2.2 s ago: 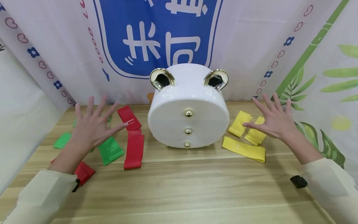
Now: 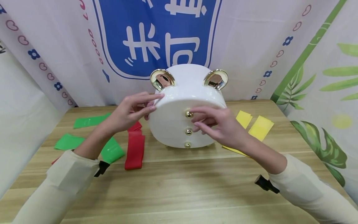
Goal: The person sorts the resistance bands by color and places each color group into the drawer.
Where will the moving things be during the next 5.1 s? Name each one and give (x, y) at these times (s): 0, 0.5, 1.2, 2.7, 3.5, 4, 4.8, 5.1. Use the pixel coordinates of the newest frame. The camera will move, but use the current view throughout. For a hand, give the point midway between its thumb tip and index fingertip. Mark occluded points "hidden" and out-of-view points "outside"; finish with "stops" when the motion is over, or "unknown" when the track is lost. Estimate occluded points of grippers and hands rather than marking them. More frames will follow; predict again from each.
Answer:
white top drawer with gold knob: (189, 111) (189, 111) (191, 112) (191, 114) (191, 122) (192, 125) (193, 128) (193, 129)
right hand: (188, 118) (183, 117) (184, 117) (185, 120) (187, 130) (188, 136) (188, 142) (188, 142)

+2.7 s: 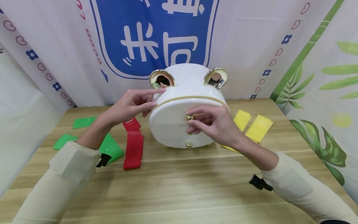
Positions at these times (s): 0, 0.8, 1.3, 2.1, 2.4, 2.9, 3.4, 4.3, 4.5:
white top drawer with gold knob: (189, 114) (189, 121) (190, 125) (191, 128) stops
right hand: (183, 120) (185, 129) (185, 136) (186, 141) (186, 141) (187, 140) (199, 133) (237, 105) (240, 108)

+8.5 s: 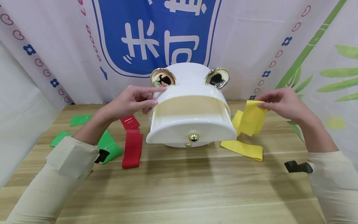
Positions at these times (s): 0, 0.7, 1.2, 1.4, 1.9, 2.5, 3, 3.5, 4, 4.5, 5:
yellow resistance band: (253, 117) (253, 103) (254, 89) (255, 84) (249, 84) (222, 90) (204, 86) (189, 97) (193, 105) (195, 110) (200, 109)
right hand: (252, 103) (258, 86) (267, 69) (270, 63) (262, 60) (230, 66) (212, 59) (191, 77) (197, 93) (199, 106) (223, 99)

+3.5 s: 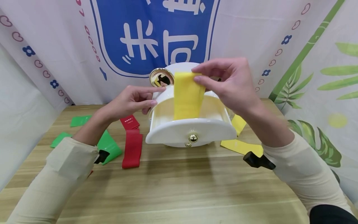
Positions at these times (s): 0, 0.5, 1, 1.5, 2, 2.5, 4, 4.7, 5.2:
yellow resistance band: (188, 97) (192, 105) (195, 110) (199, 109) stops
yellow resistance band: (238, 124) (238, 124) (238, 124) (238, 124) (238, 124) (237, 121) (242, 115) (242, 109) (241, 106)
right hand: (190, 77) (196, 92) (198, 106) (223, 98) (229, 119) (229, 130) (240, 107) (243, 95) (244, 89)

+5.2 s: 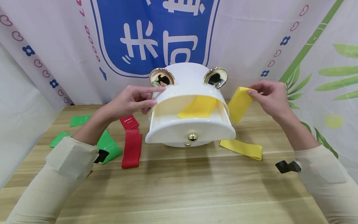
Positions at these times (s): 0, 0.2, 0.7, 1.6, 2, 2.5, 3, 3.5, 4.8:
yellow resistance band: (239, 105) (239, 102) (240, 94) (244, 86) (247, 80) (247, 70) (232, 71) (199, 87) (183, 106)
right hand: (243, 90) (243, 86) (245, 77) (252, 64) (258, 56) (263, 39) (247, 40) (204, 61) (179, 95)

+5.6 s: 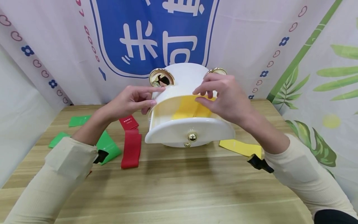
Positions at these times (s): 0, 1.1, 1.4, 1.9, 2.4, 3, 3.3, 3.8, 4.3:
yellow resistance band: (241, 147) (241, 147) (241, 147) (242, 148) (243, 148) (237, 129) (236, 117) (239, 103) (244, 93)
right hand: (191, 97) (226, 120) (224, 133) (217, 136) (223, 135) (227, 115) (231, 107) (240, 90) (247, 76)

